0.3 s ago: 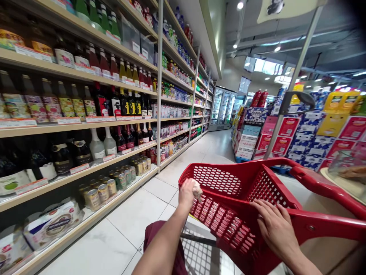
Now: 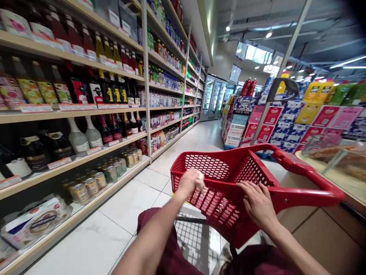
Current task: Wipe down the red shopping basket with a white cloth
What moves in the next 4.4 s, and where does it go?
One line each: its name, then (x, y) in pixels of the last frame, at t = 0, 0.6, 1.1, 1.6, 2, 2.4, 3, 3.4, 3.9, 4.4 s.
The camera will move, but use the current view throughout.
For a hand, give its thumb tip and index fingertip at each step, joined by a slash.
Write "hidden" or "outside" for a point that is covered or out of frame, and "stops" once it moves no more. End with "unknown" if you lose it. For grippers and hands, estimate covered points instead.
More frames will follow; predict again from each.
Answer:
red shopping cart: (229, 189) (228, 189) (226, 188) (223, 185) stops
white cloth: (200, 180) (213, 183) (202, 179) (240, 180) (280, 181) (333, 180) (302, 181) (264, 195) (217, 194) (219, 200)
left hand: (195, 181)/(200, 176) (201, 181)/(208, 172) (195, 189)/(201, 175) (194, 191)/(199, 176) (197, 194)/(200, 176) (195, 191)/(199, 175) (195, 192)/(199, 174) (197, 193)/(198, 175) (198, 199)/(206, 181) (222, 205)/(225, 210)
right hand: (247, 198)/(238, 187) (237, 192)/(231, 180) (208, 183)/(201, 179) (208, 183)/(205, 182) (273, 190)/(267, 180) (321, 194)/(306, 182) (299, 211)/(289, 195) (274, 209)/(260, 199) (222, 209)/(215, 201) (219, 209)/(220, 195)

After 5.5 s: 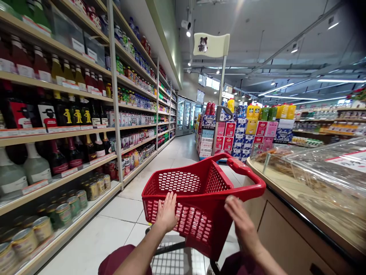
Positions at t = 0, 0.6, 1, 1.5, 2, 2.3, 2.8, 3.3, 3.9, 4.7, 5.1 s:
white cloth: hidden (206, 193) (180, 195) (176, 194) (173, 193) (210, 187) (231, 184) (225, 184) (223, 183) (206, 189) (191, 194)
left hand: (173, 218)/(175, 195) (160, 218)/(161, 196) (152, 220)/(156, 199) (139, 217)/(144, 196) (145, 214)/(152, 197) (151, 214)/(158, 194) (164, 216)/(172, 193) (168, 222)/(173, 197) (172, 225)/(174, 197) (173, 227)/(176, 199) (178, 223)/(177, 199)
right hand: (236, 216)/(227, 206) (208, 217)/(199, 209) (181, 217)/(173, 213) (153, 229)/(147, 229) (180, 199)/(173, 195) (215, 197)/(206, 190) (239, 193)/(227, 184) (237, 199)/(223, 189) (233, 196)/(221, 185) (215, 199)/(206, 190) (201, 207)/(190, 192)

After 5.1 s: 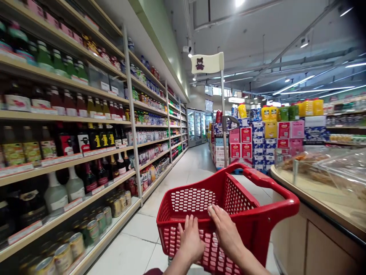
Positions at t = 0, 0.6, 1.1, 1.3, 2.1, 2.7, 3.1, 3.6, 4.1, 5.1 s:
red shopping cart: (213, 218) (217, 216) (218, 219) (217, 220) (218, 222) (215, 221) (215, 224) (209, 225) (210, 222) (211, 222)
white cloth: (210, 209) (223, 221) (216, 221) (180, 218) (181, 215) (179, 220) (177, 223) (160, 221) (162, 217) (170, 217)
left hand: (199, 243)/(196, 215) (218, 223)/(222, 218) (208, 220)/(212, 216) (178, 220)/(184, 214) (182, 219)/(184, 210) (173, 219)/(177, 211) (176, 222)/(179, 223) (158, 222)/(162, 215) (162, 227)/(167, 216) (166, 232)/(173, 216)
right hand: (223, 225)/(209, 208) (238, 223)/(229, 204) (242, 224)/(229, 200) (239, 225)/(226, 203) (233, 226)/(224, 206) (230, 227)/(223, 209) (233, 226)/(226, 209) (224, 224)/(215, 220) (220, 220)/(214, 216) (223, 226)/(218, 218)

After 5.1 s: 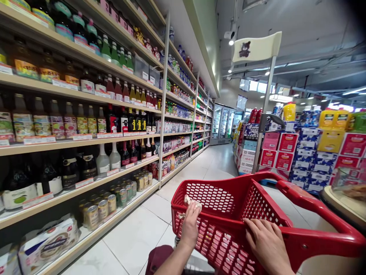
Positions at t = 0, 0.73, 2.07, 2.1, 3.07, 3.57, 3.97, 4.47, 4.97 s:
red shopping cart: (236, 222) (236, 220) hidden hidden (238, 224) (236, 221) (236, 222) (236, 222) (230, 216)
white cloth: (192, 204) (190, 202) (177, 202) (178, 203) (208, 210) (181, 201) (177, 201) (193, 204) (232, 214)
left hand: (186, 216)/(195, 205) (186, 216)/(195, 203) (187, 216)/(195, 206) (187, 216)/(194, 206) (199, 220)/(210, 212) (189, 215)/(197, 204) (183, 214)/(192, 202) (196, 217)/(203, 205) (222, 210)/(222, 203)

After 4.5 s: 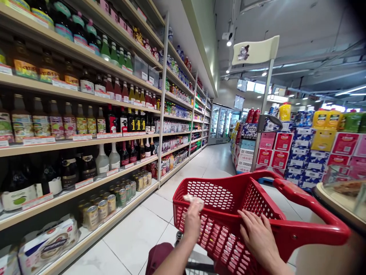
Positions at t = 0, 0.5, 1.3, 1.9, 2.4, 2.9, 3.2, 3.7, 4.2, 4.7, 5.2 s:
red shopping cart: (234, 218) (229, 212) (227, 209) (228, 210) (229, 208) stops
white cloth: (194, 202) (230, 210) (305, 201) (260, 203) (291, 198) (287, 202) (287, 203) (249, 205) (255, 204) (248, 205) (269, 199)
left hand: (197, 214)/(203, 202) (221, 207)/(221, 201) (213, 220)/(217, 203) (214, 225)/(219, 203) (210, 225)/(214, 203) (211, 229)/(215, 204) (211, 227)/(216, 205) (205, 217)/(204, 203) (202, 210)/(204, 209) (205, 210)/(206, 211) (206, 211)/(207, 214)
right hand: (241, 226)/(236, 213) (236, 211)/(238, 198) (300, 212)/(289, 201) (276, 215)/(261, 203) (301, 207)/(291, 197) (296, 205)/(287, 199) (293, 214)/(284, 200) (256, 214)/(245, 204) (273, 218)/(257, 205) (266, 217)/(250, 203) (271, 215)/(256, 199)

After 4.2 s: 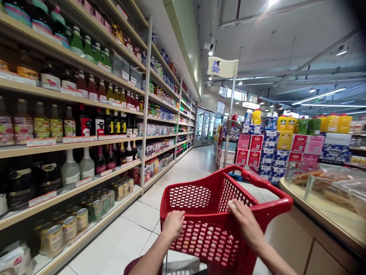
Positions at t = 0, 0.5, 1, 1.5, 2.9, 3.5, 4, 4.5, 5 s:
red shopping cart: (212, 214) (211, 213) (211, 212) (213, 215) (219, 206) (219, 206) (218, 210) (215, 204) (212, 205)
white cloth: (232, 204) (226, 205) (243, 197) (231, 207) (214, 226) (216, 229) (221, 237) (225, 245) (218, 251)
left hand: (183, 216)/(186, 214) (186, 216)/(187, 216) (187, 217)/(188, 219) (190, 220)/(191, 224) (201, 226)/(202, 223) (205, 236)/(213, 223) (203, 245)/(210, 230) (205, 240)/(209, 226) (201, 237)/(204, 222)
right hand: (247, 216)/(234, 204) (241, 215)/(228, 204) (245, 213)/(233, 199) (243, 220)/(231, 207) (221, 241)/(214, 225) (228, 249)/(215, 233) unknown

